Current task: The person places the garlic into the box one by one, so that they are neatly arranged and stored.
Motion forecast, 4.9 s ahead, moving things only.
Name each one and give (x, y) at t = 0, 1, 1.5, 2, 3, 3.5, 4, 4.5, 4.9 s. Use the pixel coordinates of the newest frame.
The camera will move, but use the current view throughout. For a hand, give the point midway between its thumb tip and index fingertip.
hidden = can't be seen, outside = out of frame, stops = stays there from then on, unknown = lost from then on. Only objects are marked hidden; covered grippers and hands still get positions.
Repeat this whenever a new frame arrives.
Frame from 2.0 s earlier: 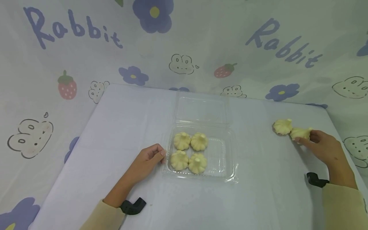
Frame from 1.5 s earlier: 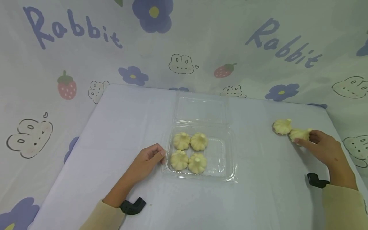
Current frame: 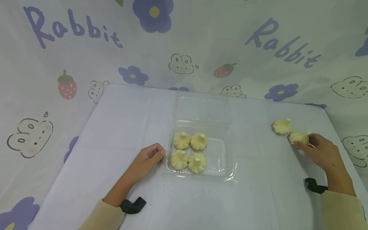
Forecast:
white garlic bulb: (299, 138) (298, 136) (288, 138) (266, 137) (229, 146) (219, 158) (216, 161) (215, 164) (216, 165)
right hand: (304, 139) (301, 137) (289, 139) (267, 139) (229, 149) (218, 161) (215, 163) (215, 167) (214, 167)

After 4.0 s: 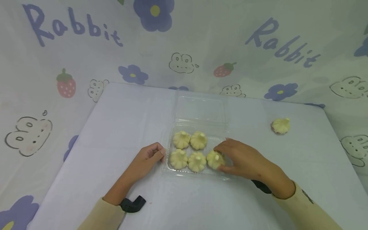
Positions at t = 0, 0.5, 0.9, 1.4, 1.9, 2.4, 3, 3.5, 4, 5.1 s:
right hand: (215, 162) (215, 166) (214, 166) (214, 166) (215, 167) (217, 165) (228, 159) (243, 150) (263, 136) (290, 122)

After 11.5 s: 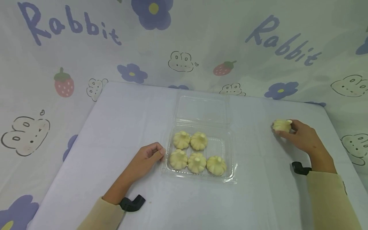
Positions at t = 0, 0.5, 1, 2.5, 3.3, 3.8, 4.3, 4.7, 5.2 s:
white garlic bulb: (282, 126) (283, 126) (281, 123) (243, 132) (222, 142) (219, 144) (216, 146) stops
right hand: (284, 127) (284, 127) (283, 124) (242, 134) (222, 144) (219, 147) (218, 150) (218, 147) (218, 146)

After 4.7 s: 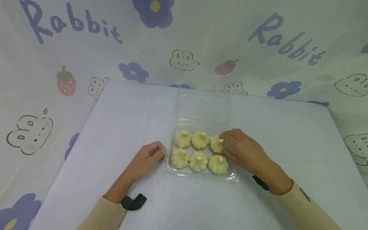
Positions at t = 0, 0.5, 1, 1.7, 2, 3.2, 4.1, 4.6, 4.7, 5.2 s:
left hand: (161, 154) (161, 154) (162, 154) (156, 146) (150, 136) (136, 144) (133, 144) (134, 142) (137, 141) (148, 129)
right hand: (219, 146) (220, 145) (221, 145) (237, 143) (247, 144) (265, 151) unknown

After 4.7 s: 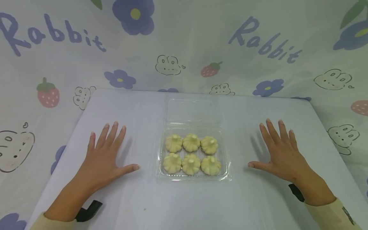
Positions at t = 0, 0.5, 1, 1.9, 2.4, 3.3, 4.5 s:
left hand: (126, 148) (137, 136) (143, 124) (151, 108) (158, 109) (158, 108) (153, 122)
right hand: (254, 147) (246, 141) (239, 131) (229, 115) (222, 110) (220, 108) (232, 122)

